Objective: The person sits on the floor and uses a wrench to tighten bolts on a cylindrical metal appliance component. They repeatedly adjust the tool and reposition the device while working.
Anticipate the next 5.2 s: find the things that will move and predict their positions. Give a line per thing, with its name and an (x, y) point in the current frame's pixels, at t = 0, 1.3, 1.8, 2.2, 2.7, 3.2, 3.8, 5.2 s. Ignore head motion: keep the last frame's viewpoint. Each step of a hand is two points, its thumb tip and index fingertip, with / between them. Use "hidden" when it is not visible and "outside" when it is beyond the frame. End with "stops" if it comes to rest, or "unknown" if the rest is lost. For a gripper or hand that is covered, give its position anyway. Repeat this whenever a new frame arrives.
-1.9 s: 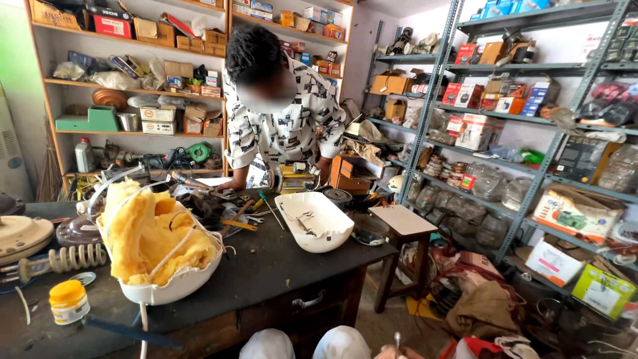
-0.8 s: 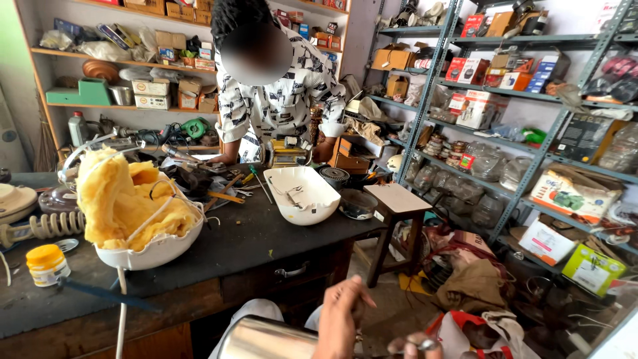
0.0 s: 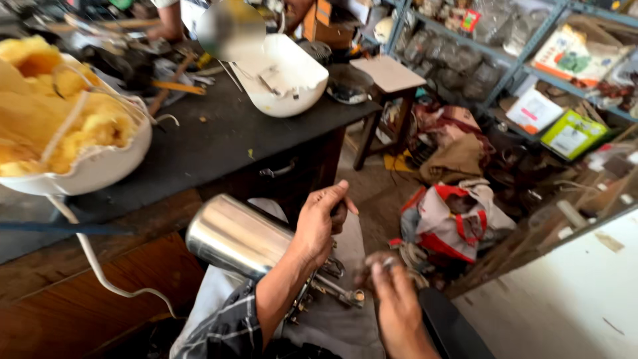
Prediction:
stainless steel cylindrical tank: (257, 244) (246, 209) (242, 209) (243, 206) (241, 203) (238, 204) (239, 207) (245, 207)
silver combination wrench: (377, 266) (346, 249) (369, 225) (370, 225) (337, 258) (324, 254) (361, 227) (346, 247)
left hand: (341, 183)/(350, 211) (343, 181)/(344, 200) (342, 186)/(345, 199) (338, 187)/(342, 197) (335, 183)/(335, 195) (335, 179)/(335, 201) (332, 187)/(334, 201) (337, 184)/(335, 206)
right hand: (382, 261)/(371, 260) (334, 246)/(336, 249) (379, 220)/(369, 229) (379, 219)/(370, 226) (335, 280)/(335, 262) (321, 281)/(322, 265) (372, 218)/(358, 225) (359, 238)/(351, 244)

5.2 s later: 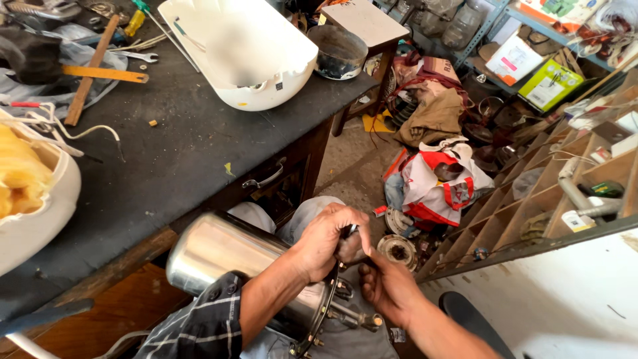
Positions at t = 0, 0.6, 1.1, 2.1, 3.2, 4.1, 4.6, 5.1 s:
silver combination wrench: (361, 261) (364, 261) (362, 285) (374, 303) (369, 260) (386, 278) (355, 314) (376, 263)
right hand: (374, 249)/(367, 257) (381, 251)/(378, 261) (375, 275)/(381, 300) (391, 335)/(368, 298) (386, 240)/(381, 252) (401, 271)/(399, 265) (341, 319)/(356, 307) (387, 255)/(379, 260)

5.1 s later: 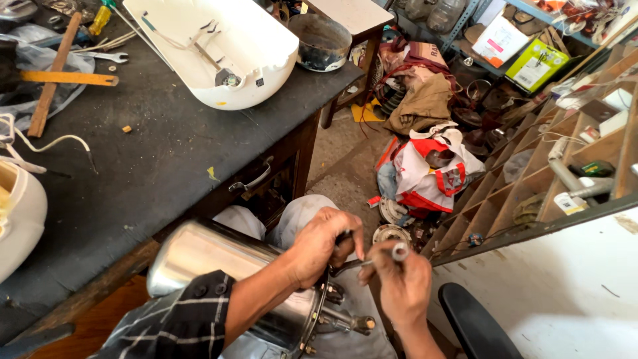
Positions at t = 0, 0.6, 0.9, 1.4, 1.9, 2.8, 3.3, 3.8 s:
stainless steel cylindrical tank: (233, 272) (240, 272) (240, 269) (239, 272) (238, 275) (233, 285) (239, 285) (234, 293)
silver combination wrench: (369, 261) (410, 262) (392, 298) (366, 289) (363, 258) (364, 218) (370, 255) (386, 277)
dark metal spanner: (341, 239) (346, 240) (345, 239) (341, 243) (340, 222) hidden hidden hidden
left hand: (355, 221)/(355, 252) (359, 216)/(359, 254) (359, 218)/(360, 255) (356, 224)/(374, 239) (359, 225)/(368, 218) (341, 227)/(356, 217) (354, 231)/(363, 216) (353, 229)/(363, 213)
right hand: (380, 253)/(372, 258) (418, 257)/(402, 259) (397, 318)/(396, 308) (368, 303)/(370, 291) (357, 267)/(359, 258) (361, 220)/(349, 220) (393, 237)/(375, 247) (402, 270)/(389, 273)

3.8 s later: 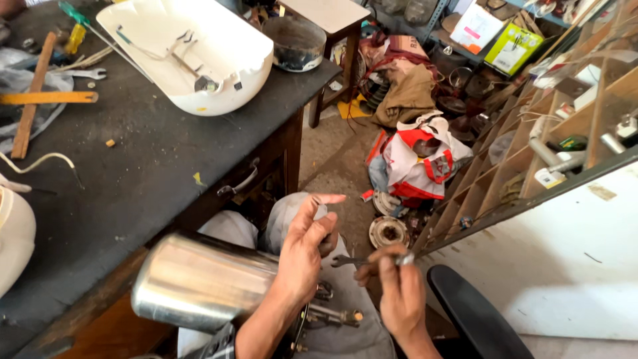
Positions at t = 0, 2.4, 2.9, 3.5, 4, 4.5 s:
stainless steel cylindrical tank: (217, 287) hidden hidden (158, 281) (163, 317) (175, 318)
silver combination wrench: (371, 261) hidden hidden (358, 215) (316, 305) (300, 332)

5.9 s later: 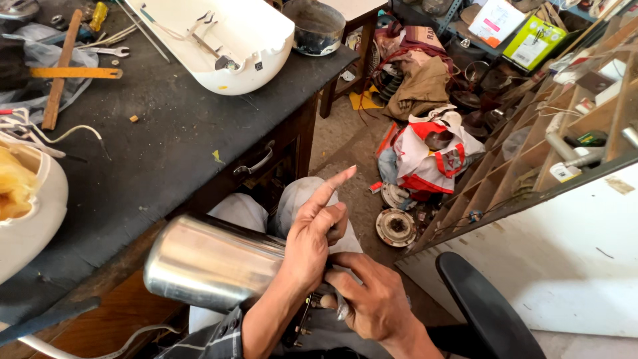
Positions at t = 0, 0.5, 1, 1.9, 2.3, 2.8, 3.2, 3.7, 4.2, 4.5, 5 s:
stainless steel cylindrical tank: (227, 265) (219, 270) (219, 263) (237, 242) (243, 237) (244, 239) (245, 236) (240, 235) stops
silver combination wrench: (340, 302) (332, 296) (360, 280) (360, 236) (360, 234) (360, 233) (372, 225) (349, 264) (367, 202) (380, 191) (348, 267)
left hand: (340, 208)/(352, 171) (329, 213)/(340, 170) (331, 170)/(335, 133) (351, 165)/(353, 144) (336, 166)/(345, 141) (349, 166)/(353, 144) (341, 197)/(344, 158) (335, 200)/(341, 158) (339, 205)/(345, 170) stops
right hand: (318, 293)/(330, 275) (312, 292)/(322, 276) (350, 270)/(345, 268) (356, 230)/(350, 230) (357, 227)/(351, 229) (356, 226)/(350, 229) (368, 223)/(363, 224) (332, 268)/(339, 259) (374, 192)/(364, 202) (381, 188)/(372, 193) (334, 277)/(338, 263)

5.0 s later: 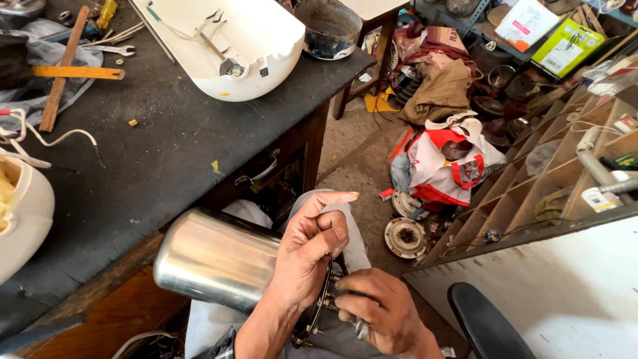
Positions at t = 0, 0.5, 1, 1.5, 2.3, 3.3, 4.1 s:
silver combination wrench: (353, 304) (356, 298) (369, 225) (355, 305) (382, 222) (359, 285) (377, 223)
left hand: (344, 235)/(352, 198) (345, 237)/(353, 200) (348, 240)/(357, 201) (347, 237)/(356, 201) (348, 238)/(357, 202) (350, 233)/(358, 197) (345, 220)/(357, 195)
right hand: (336, 314)/(341, 299) (337, 300)/(341, 290) (384, 207)/(372, 211) (337, 306)/(345, 298) (372, 224)/(363, 229) (339, 279)/(347, 273) (394, 214)/(379, 221)

